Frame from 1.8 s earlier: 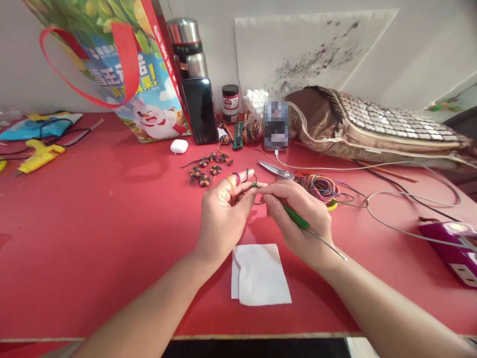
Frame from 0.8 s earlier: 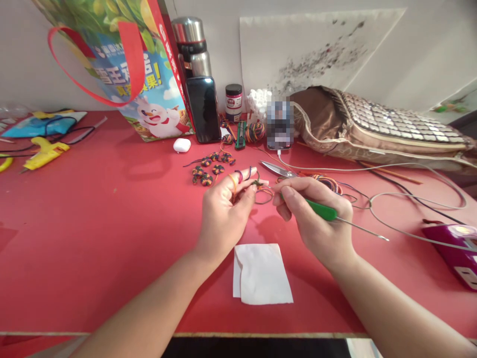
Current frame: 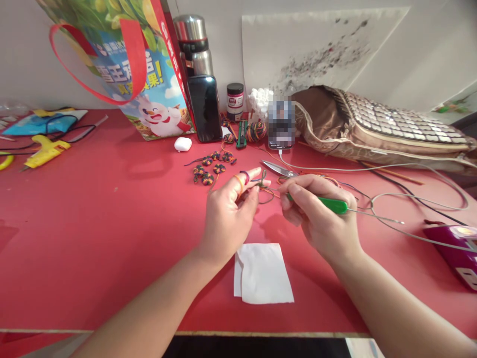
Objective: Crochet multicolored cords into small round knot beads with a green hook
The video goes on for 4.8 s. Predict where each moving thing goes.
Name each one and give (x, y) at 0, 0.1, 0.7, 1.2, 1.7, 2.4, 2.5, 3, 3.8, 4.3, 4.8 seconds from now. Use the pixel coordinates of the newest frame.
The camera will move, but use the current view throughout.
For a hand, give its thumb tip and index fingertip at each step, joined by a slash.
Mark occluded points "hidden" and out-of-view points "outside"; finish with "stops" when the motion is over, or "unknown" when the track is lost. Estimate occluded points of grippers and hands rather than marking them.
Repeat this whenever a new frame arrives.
green-handled crochet hook: (333, 205) (333, 201) (334, 202) (332, 202) (322, 199) (313, 201) (312, 201) (310, 200) (321, 202) (310, 163) (278, 174)
multicolored cord with partly crocheted knot bead: (260, 185) (261, 185) (261, 184) (261, 185) (258, 180) (257, 178) (257, 178) (255, 179) (262, 178) (261, 130) (248, 141)
left hand: (261, 186)/(264, 172) (262, 188)/(266, 173) (262, 182)/(262, 172) (261, 182)/(261, 171) (258, 181)/(256, 170) (259, 178)/(252, 170) (260, 179)/(253, 171) (258, 175)/(252, 170) (257, 177)/(278, 164) (258, 134)/(256, 122) (246, 146)/(243, 136)
right hand: (285, 186)/(283, 195) (285, 185)/(284, 195) (289, 183)/(285, 193) (287, 182)/(283, 192) (281, 186)/(278, 187) (279, 191)/(275, 183) (278, 192)/(277, 180) (279, 193)/(278, 184) (285, 187)/(278, 184) (276, 150)/(267, 146) (257, 159)/(248, 158)

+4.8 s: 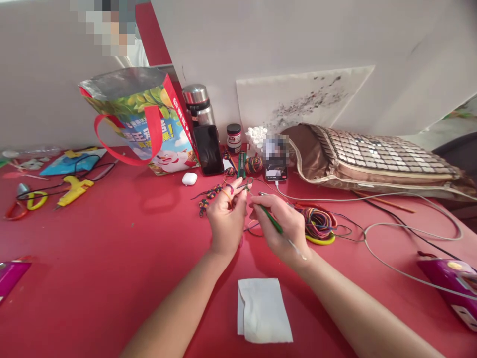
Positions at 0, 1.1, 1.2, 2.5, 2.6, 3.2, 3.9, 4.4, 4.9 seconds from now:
green-handled crochet hook: (274, 221) (284, 224) (287, 226) (307, 221) (307, 221) (297, 232) (299, 230) (297, 233) (297, 236)
multicolored cord with partly crocheted knot bead: (247, 188) (247, 199) (248, 199) (271, 206) (272, 206) (266, 208) stops
left hand: (247, 190)/(244, 181) (255, 197)/(248, 183) (249, 192)/(250, 184) (250, 195)/(257, 211) (247, 193)/(254, 197) (277, 214)/(263, 190) (275, 209)/(263, 190) (272, 207)/(261, 185) (270, 207)/(258, 184)
right hand: (256, 206)/(248, 205) (260, 212)/(254, 209) (262, 214)/(257, 210) (278, 209)/(273, 201) (278, 209)/(272, 201) (273, 217)/(262, 211) (276, 216)/(270, 212) (275, 220)/(270, 212) (273, 224)/(275, 217)

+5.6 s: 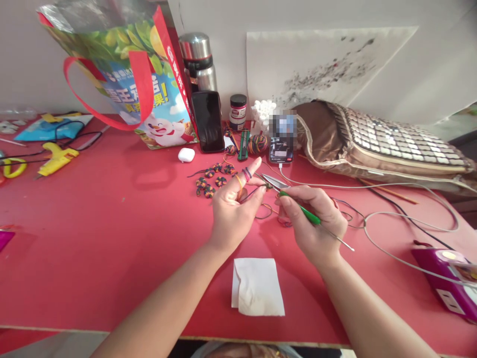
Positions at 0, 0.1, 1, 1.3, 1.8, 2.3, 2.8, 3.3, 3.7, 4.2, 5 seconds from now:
green-handled crochet hook: (307, 213) (306, 213) (297, 219) (301, 219) (309, 209) (314, 206) (314, 214) (312, 215) (318, 211) (305, 214) (301, 217)
multicolored cord with partly crocheted knot bead: (268, 187) (268, 186) (269, 190) (275, 190) (271, 189) (271, 192) (272, 194) (272, 192) (279, 189) stops
left hand: (264, 187)/(266, 165) (264, 187)/(264, 162) (279, 185)/(244, 147) (285, 189)/(246, 155) (276, 185)/(243, 152) (272, 188)/(243, 151) (280, 191)/(248, 151) (286, 195)/(265, 177) (280, 192)/(261, 190) (288, 198)/(273, 170) (282, 191)/(266, 177)
right hand: (279, 199)/(281, 196) (279, 199)/(281, 195) (275, 203)/(274, 197) (277, 204)/(279, 196) (284, 200)/(285, 193) (289, 200)/(288, 195) (283, 201)/(278, 196) (279, 202)/(270, 197) (287, 196)/(279, 185) (283, 196)/(275, 186) (281, 200)/(276, 190)

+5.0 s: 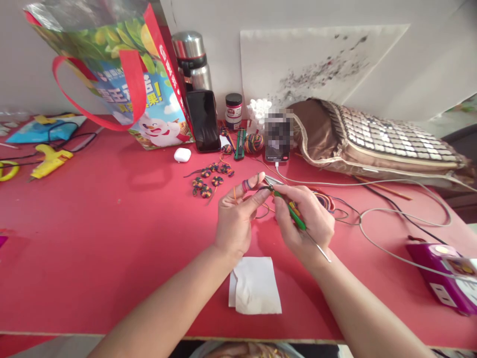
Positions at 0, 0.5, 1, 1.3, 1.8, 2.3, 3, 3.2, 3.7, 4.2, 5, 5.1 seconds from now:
green-handled crochet hook: (295, 216) (288, 219) (282, 216) (290, 215) (293, 205) (293, 202) (293, 205) (296, 204) (299, 201) (301, 199) (305, 199) (307, 199)
multicolored cord with partly crocheted knot bead: (271, 189) (267, 191) (264, 189) (262, 185) (260, 185) (260, 184) (257, 183) (257, 183) (257, 181) (257, 182) (260, 184) (261, 185)
left hand: (276, 190)/(261, 176) (270, 184)/(258, 173) (269, 186)/(256, 176) (264, 183)/(253, 170) (262, 182)/(250, 165) (262, 180)/(249, 169) (260, 180)/(247, 170) (260, 179)/(247, 168) (258, 181)/(246, 166) (258, 180)/(248, 165) (260, 182)/(253, 165) (261, 182)/(253, 165)
right hand: (276, 199)/(271, 189) (270, 202)/(262, 191) (267, 203)/(260, 184) (272, 203)/(262, 190) (275, 200)/(272, 185) (280, 197)/(271, 185) (276, 196)/(270, 186) (278, 197)/(274, 186) (282, 197)/(278, 183) (286, 198)/(283, 182) stops

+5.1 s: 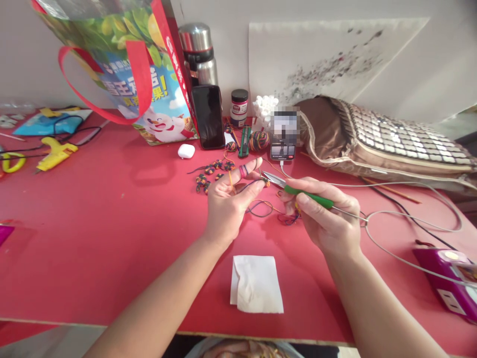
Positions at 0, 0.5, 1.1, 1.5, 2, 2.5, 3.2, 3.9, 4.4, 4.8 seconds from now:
green-handled crochet hook: (315, 198) (311, 206) (308, 200) (312, 201) (317, 201) (325, 199) (311, 192) (302, 192) stops
left hand: (267, 180)/(259, 162) (266, 180)/(258, 163) (265, 178)/(255, 159) (265, 178)/(257, 161) (266, 180)/(259, 161) (265, 180)/(260, 163) (282, 187)/(265, 173) (275, 182)/(262, 173) (272, 181)/(256, 168) (270, 181)/(255, 172)
right hand: (293, 196)/(293, 183) (288, 202)/(284, 193) (287, 196)/(284, 186) (289, 195)/(287, 184) (292, 196)/(292, 186) (300, 196)/(299, 187) (302, 185)/(292, 185) (295, 183)/(284, 184) (292, 182)/(282, 183) (292, 184)/(281, 182)

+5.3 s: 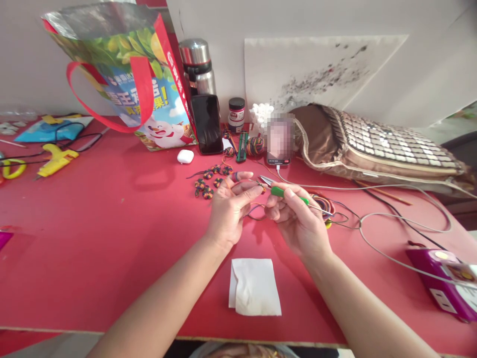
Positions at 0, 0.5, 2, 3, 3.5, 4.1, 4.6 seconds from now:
green-handled crochet hook: (291, 197) (291, 198) (276, 197) (290, 204) (287, 207) (293, 200) (298, 197)
multicolored cord with partly crocheted knot bead: (263, 190) (266, 192) (252, 185) (264, 192) (264, 193) (262, 190) (261, 189)
left hand: (269, 186)/(250, 178) (268, 188)/(235, 155) (259, 177)/(231, 148) (276, 190)/(245, 152) (275, 191)/(243, 156) (267, 186)/(240, 153) (268, 185)/(239, 152)
right hand: (283, 190)/(275, 187) (283, 191)/(273, 189) (239, 232)/(240, 228) (275, 200)/(268, 192) (275, 204)/(267, 196) (283, 197)/(279, 187) (289, 196)/(288, 187)

